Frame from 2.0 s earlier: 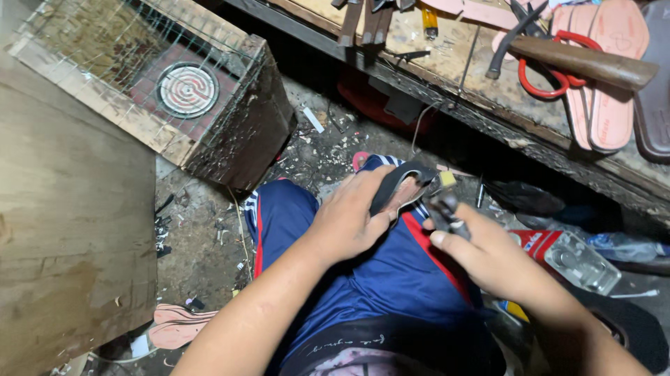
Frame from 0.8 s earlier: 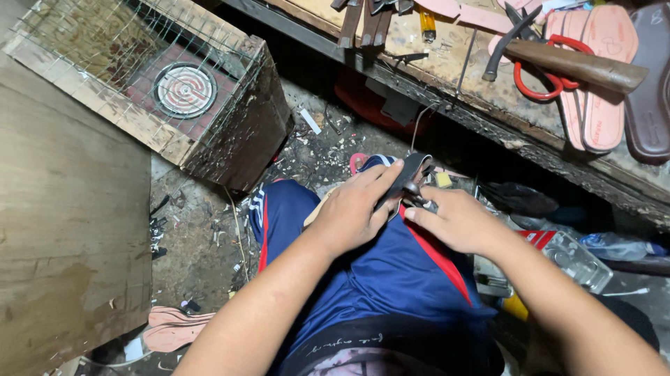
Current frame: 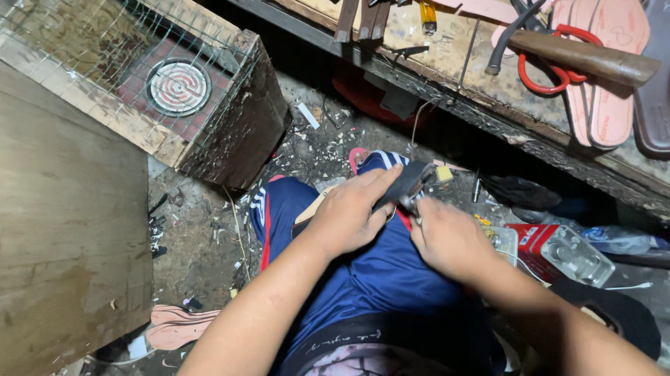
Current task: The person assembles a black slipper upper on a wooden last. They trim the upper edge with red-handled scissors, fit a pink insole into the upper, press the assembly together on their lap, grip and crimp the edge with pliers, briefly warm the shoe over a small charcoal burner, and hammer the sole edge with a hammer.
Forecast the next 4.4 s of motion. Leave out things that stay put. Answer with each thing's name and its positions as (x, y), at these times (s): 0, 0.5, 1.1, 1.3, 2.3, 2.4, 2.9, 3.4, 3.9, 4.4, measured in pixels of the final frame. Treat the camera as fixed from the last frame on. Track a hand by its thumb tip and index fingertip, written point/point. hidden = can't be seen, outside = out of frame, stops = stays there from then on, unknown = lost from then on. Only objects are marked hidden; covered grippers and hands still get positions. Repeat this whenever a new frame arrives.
black slipper on wooden last: (372, 198) (368, 205) (374, 200) (368, 200) (372, 200) (369, 199) (371, 209) (366, 205) (365, 212) (368, 210)
metal lasting pliers: (412, 210) (424, 214) (416, 211) (409, 209) (416, 209) (413, 205) (430, 208) (416, 204) (428, 208) (429, 205)
left hand: (387, 213)/(398, 167) (398, 208)/(395, 172) (395, 202)/(396, 169) (400, 196)/(396, 169) (404, 203)/(402, 175) (407, 192)/(401, 169) (411, 211)/(403, 178) (405, 194)/(406, 173) (413, 202)/(405, 183) (414, 197)/(403, 185)
right hand: (412, 222)/(422, 211) (423, 231)/(426, 207) (415, 224)/(424, 211) (412, 232)/(423, 216) (418, 234)/(430, 216) (417, 227)/(429, 212) (438, 222)/(445, 213) (423, 229)/(434, 215) (439, 232)/(450, 222) (437, 222)/(440, 211)

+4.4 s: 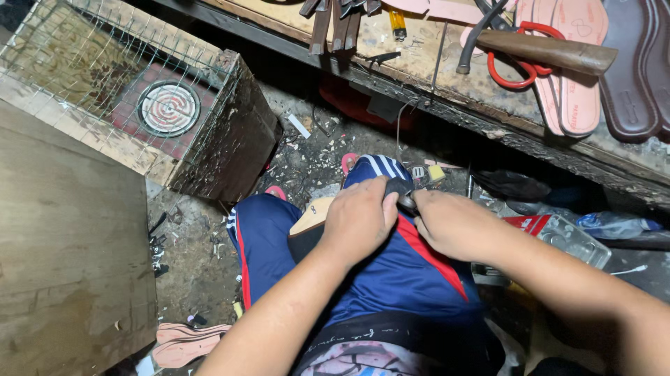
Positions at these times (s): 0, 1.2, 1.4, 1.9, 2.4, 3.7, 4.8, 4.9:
metal lasting pliers: (410, 205) (410, 217) (406, 206) (420, 202) (416, 219) (409, 213) (411, 208) (420, 207)
left hand: (394, 198)/(384, 187) (400, 203)/(393, 186) (394, 191)/(389, 182) (397, 194)/(391, 188) (405, 213)/(399, 188) (401, 199)/(398, 184) stops
right hand: (419, 221)/(422, 210) (424, 234)/(430, 227) (414, 222)/(416, 209) (424, 218)/(427, 206) (436, 237)/(438, 228) (426, 229)/(428, 222) (418, 224)/(420, 210) (419, 226)/(417, 208)

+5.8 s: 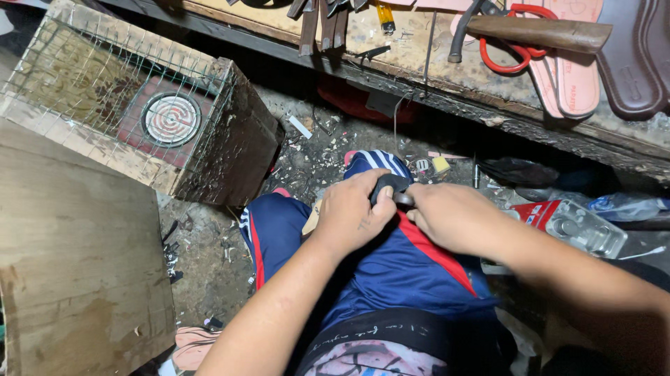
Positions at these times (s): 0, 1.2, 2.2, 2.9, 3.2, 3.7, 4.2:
black slipper on wooden last: (361, 205) (371, 195) (366, 194) (345, 208) (354, 204) (338, 223) (336, 222)
metal lasting pliers: (405, 200) (402, 218) (418, 281) stops
wooden-handled hammer: (526, 30) (526, 30) (479, 115) (454, 212) (476, 182) (422, 184) (365, 176)
left hand: (388, 193)/(386, 174) (388, 186)/(387, 175) (399, 197)/(401, 183) (399, 204)/(392, 181) (396, 196)/(388, 181) (330, 171)/(343, 167) (301, 151)/(339, 158)
right hand: (412, 215)/(417, 203) (390, 244)/(410, 238) (474, 158)/(491, 135) (448, 221)/(453, 210) (454, 209)/(468, 208) (428, 213)/(423, 185) (355, 204)/(371, 199)

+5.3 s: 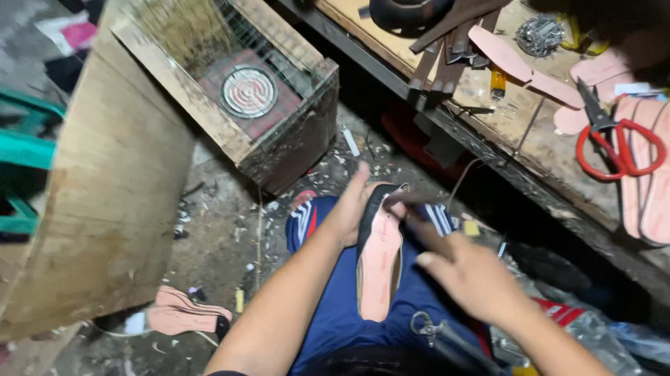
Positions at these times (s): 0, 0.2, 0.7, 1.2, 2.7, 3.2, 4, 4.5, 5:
black slipper on wooden last: (380, 251) (380, 251) (353, 215) (339, 223) (369, 256) (355, 261) (347, 246) (313, 242) (365, 245)
metal lasting pliers: (445, 338) (445, 338) (445, 338) (458, 329) (421, 294) (406, 238) (399, 234) (370, 241) (402, 267)
wooden-handled hammer: (429, 234) (522, 183) (546, 149) (551, 162) stops
left hand: (366, 167)/(400, 186) (394, 213)/(398, 190) (371, 205)/(366, 167) (356, 215)/(349, 180) (366, 260)/(372, 222) (352, 259)/(348, 222) (360, 244)/(341, 220) (302, 217)/(287, 203) (341, 226)/(336, 209)
right hand: (425, 261)/(430, 230) (515, 214)/(536, 199) (537, 184)/(568, 162) (443, 341)/(447, 306) (406, 285)/(391, 287) (372, 243)/(382, 220) (371, 233)/(385, 216) (353, 251)/(361, 235) (386, 283)/(382, 260)

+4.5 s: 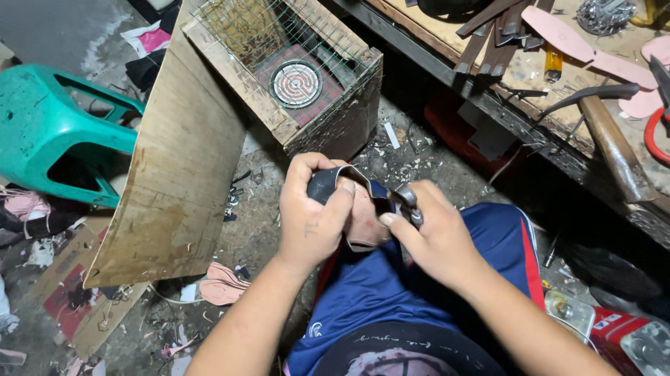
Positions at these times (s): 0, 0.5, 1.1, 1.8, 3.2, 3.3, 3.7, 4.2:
black slipper on wooden last: (354, 207) (403, 222) (422, 231) (423, 237) (416, 235) (386, 237) (349, 241) (271, 202)
metal lasting pliers: (408, 211) (434, 229) (420, 264) (404, 259) (392, 249) (425, 251) (383, 236) (427, 209)
left hand: (345, 183)/(332, 170) (380, 202)/(375, 186) (386, 244)/(391, 226) (377, 246)/(382, 229) (369, 248)/(374, 218) (358, 230)/(355, 202) (356, 218)/(339, 183) (274, 211)/(262, 182)
right hand: (391, 223)/(400, 208) (422, 260)/(419, 238) (415, 276)/(407, 275) (407, 283)/(417, 267) (407, 266)/(413, 250) (423, 251)/(430, 230) (368, 251)/(381, 218) (444, 234)/(451, 210)

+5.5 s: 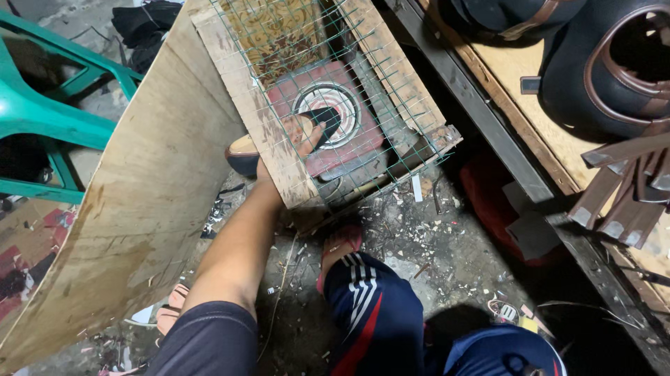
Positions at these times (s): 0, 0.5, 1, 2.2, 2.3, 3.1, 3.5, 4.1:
black slipper on wooden last: (283, 139) (276, 140) (274, 142) outside outside outside outside outside
metal lasting pliers: hidden hidden (537, 375) outside outside outside outside outside
left hand: (306, 149)/(322, 122) (303, 149)/(317, 120) (258, 136)/(281, 114) outside outside outside outside outside

